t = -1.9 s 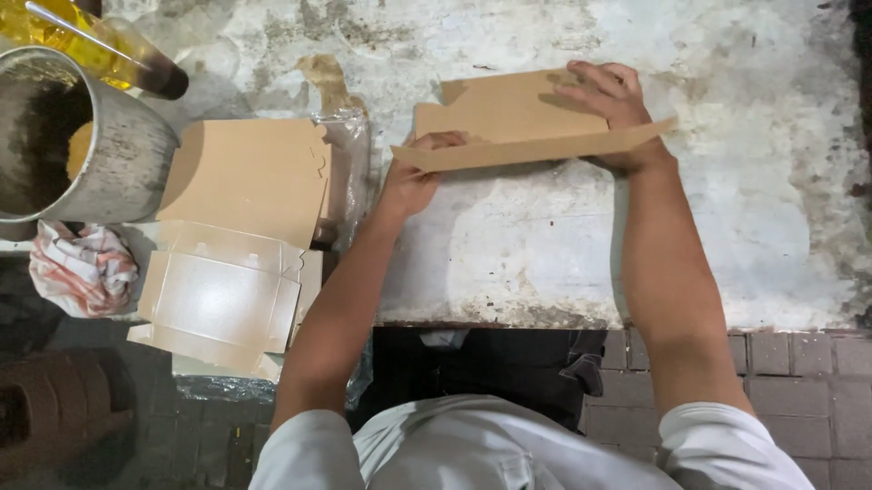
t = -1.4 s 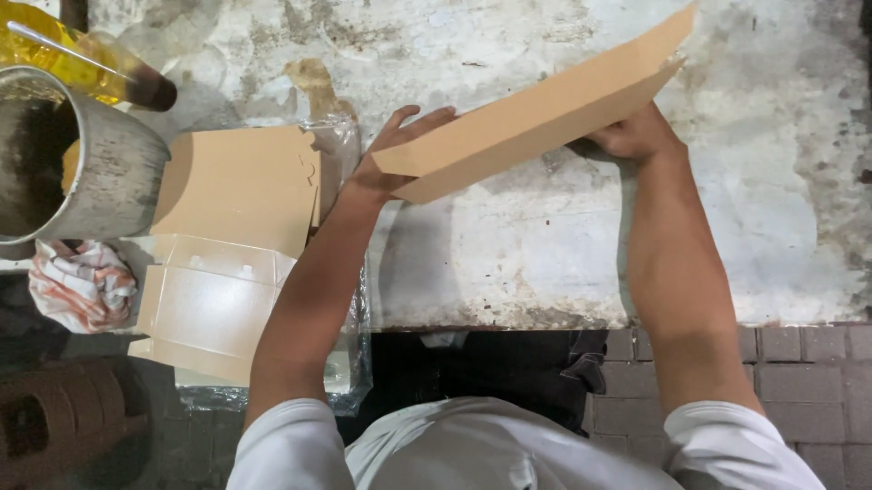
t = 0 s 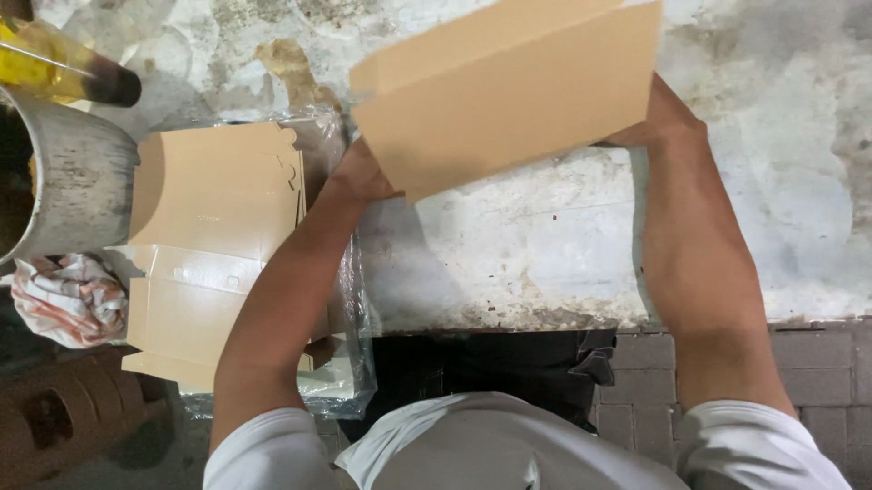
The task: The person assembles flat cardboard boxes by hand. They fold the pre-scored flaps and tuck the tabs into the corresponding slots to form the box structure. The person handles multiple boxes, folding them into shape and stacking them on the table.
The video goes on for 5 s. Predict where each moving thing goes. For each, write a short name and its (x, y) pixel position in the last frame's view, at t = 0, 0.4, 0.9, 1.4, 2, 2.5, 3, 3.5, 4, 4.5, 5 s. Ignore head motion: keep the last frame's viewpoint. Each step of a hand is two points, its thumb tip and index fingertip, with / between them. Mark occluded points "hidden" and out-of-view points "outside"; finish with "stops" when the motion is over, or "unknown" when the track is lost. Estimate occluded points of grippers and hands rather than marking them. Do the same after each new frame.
brown cardboard box blank: (507, 98) (534, 184) (494, 50) (488, 45) (470, 20) (434, 34) (442, 78) (458, 71) (478, 89) (446, 107) (439, 118)
left hand: (421, 152)/(408, 150) (438, 161)/(472, 148) (437, 123)/(428, 144) (445, 119)/(409, 95) (447, 114)/(408, 99) (343, 78)/(350, 49) (364, 164)/(387, 134) (408, 128)/(371, 92) (412, 107)/(376, 74) (336, 95)/(348, 38) (534, 189)/(538, 179)
right hand: (578, 103)/(563, 79) (570, 141)/(542, 111) (564, 95)/(582, 71) (539, 85)/(582, 18) (530, 79)/(567, 7) unknown

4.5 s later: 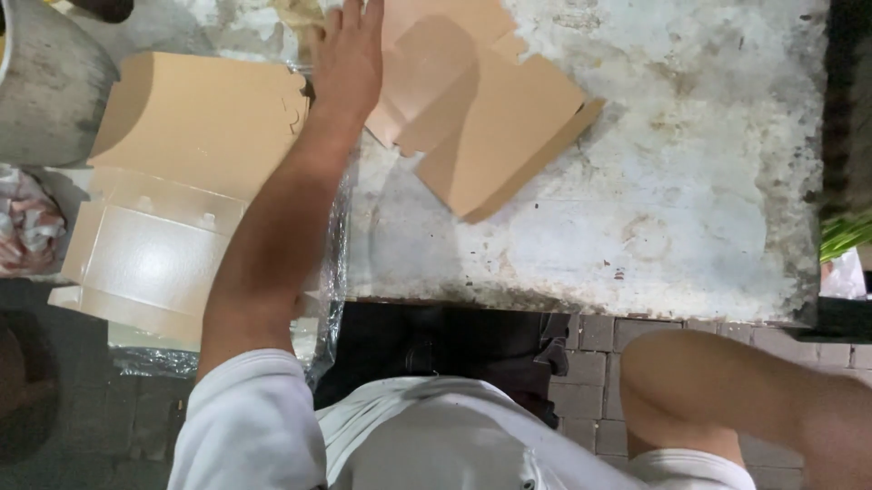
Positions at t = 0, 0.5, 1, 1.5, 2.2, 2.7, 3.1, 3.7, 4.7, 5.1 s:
brown cardboard box blank: (456, 88) (450, 96) (513, 46) (559, 18) (474, 49) (471, 45) (459, 41) (466, 55) (474, 60) (503, 45)
left hand: (352, 54)/outside (528, 176)/(534, 166) (519, 137)/(509, 146) (549, 99)/(545, 91) (547, 105)/(539, 108) (492, 127)/(489, 133) (470, 131)/(469, 140) (464, 134)/(464, 147) (542, 95)/(539, 123) (547, 92)/(544, 125)
right hand: (849, 215)/outside (554, 120)/(556, 127) (549, 118)/(567, 125) (587, 97)/(591, 105) (588, 84)/(594, 82) (589, 72)/(593, 77) (583, 77)/(594, 78) (583, 80)/(589, 80) (584, 73)/(580, 75) (584, 72)/(601, 66)

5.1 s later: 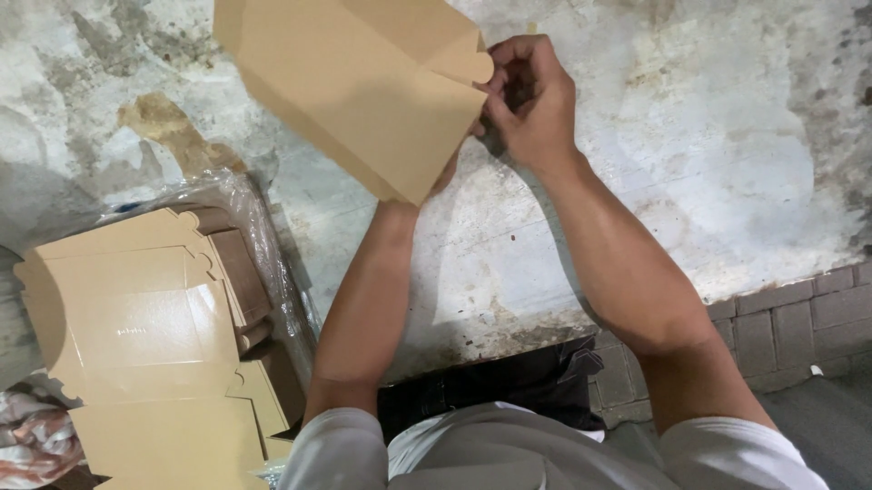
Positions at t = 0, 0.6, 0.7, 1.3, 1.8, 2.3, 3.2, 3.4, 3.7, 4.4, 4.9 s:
brown cardboard box blank: (365, 84) (454, 28) (431, 47) (363, 151) (346, 155) (385, 165) (361, 219) (382, 214) (389, 218) (350, 147) (371, 92)
left hand: (446, 108)/(460, 141) (479, 101)/(481, 100) (476, 115)/(470, 102) (468, 120)/(448, 96) (460, 119)/(420, 100) (442, 136)/(387, 137) (327, 161)/(297, 125) (363, 168)/(364, 172) (397, 173)/(374, 151) (314, 139)/(345, 73) (397, 174)/(403, 150)
right hand: (475, 83)/(493, 67) (493, 76)/(553, 11) (486, 85)/(538, 10) (465, 101)/(471, 73) (476, 137)/(453, 108) (454, 132)/(433, 93) (440, 138)/(425, 127) (444, 126)/(433, 107) (434, 127)/(433, 103) (427, 152)/(418, 93) (439, 145)/(435, 113)

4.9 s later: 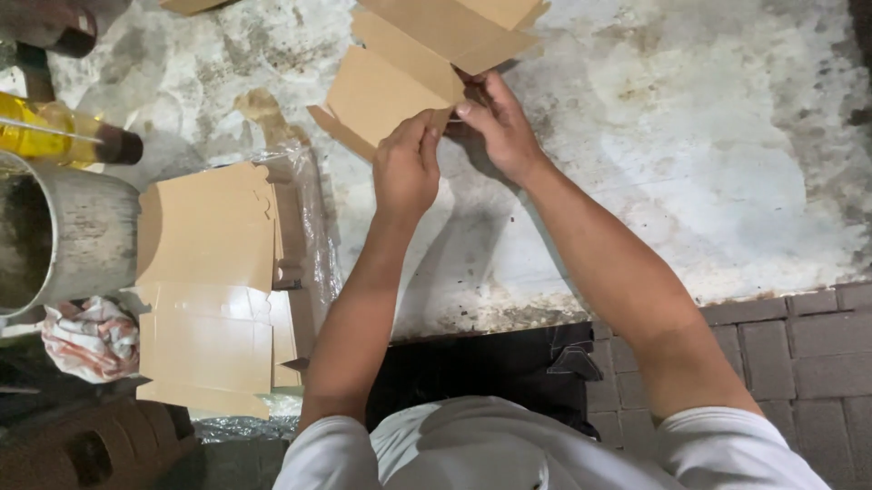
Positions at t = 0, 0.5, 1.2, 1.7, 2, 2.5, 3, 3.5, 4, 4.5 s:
brown cardboard box blank: (416, 61) (403, 74) (406, 76) (420, 68) (426, 64) (401, 71) (410, 80) (469, 75) (480, 69) (492, 63)
left hand: (428, 130)/(436, 114) (433, 126)/(440, 126) (435, 137)/(442, 125) (390, 138)/(407, 122) (435, 144)/(434, 142) (413, 116)/(405, 119) (419, 124)/(379, 128) (418, 115)/(421, 118) (446, 120)/(434, 118) (441, 126)/(436, 113)
right hand: (461, 105)/(462, 83) (462, 105)/(454, 84) (467, 101)/(461, 81) (490, 99)/(492, 85) (485, 100)/(475, 92) (457, 119)/(461, 120) (449, 135)/(459, 131) (468, 121)/(463, 118) (474, 122)/(465, 121) (491, 106)/(494, 132)

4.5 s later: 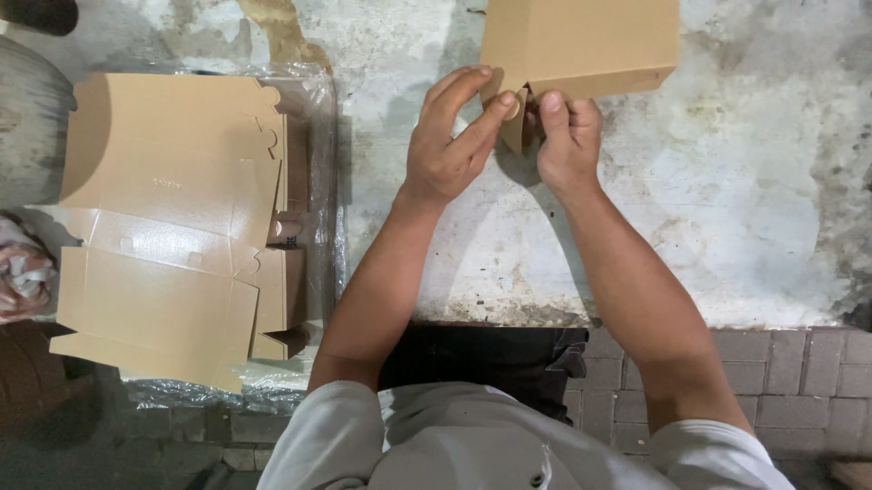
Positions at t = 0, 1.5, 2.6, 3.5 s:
brown cardboard box blank: (575, 49) (557, 57) (552, 63) (563, 66)
left hand: (498, 106)/(508, 93) (490, 106)/(476, 97) (490, 119)/(494, 111) (496, 118)/(493, 77)
right hand: (552, 96)/(540, 123) (509, 106)/(502, 104) (503, 122)/(510, 120) (504, 136)/(505, 103)

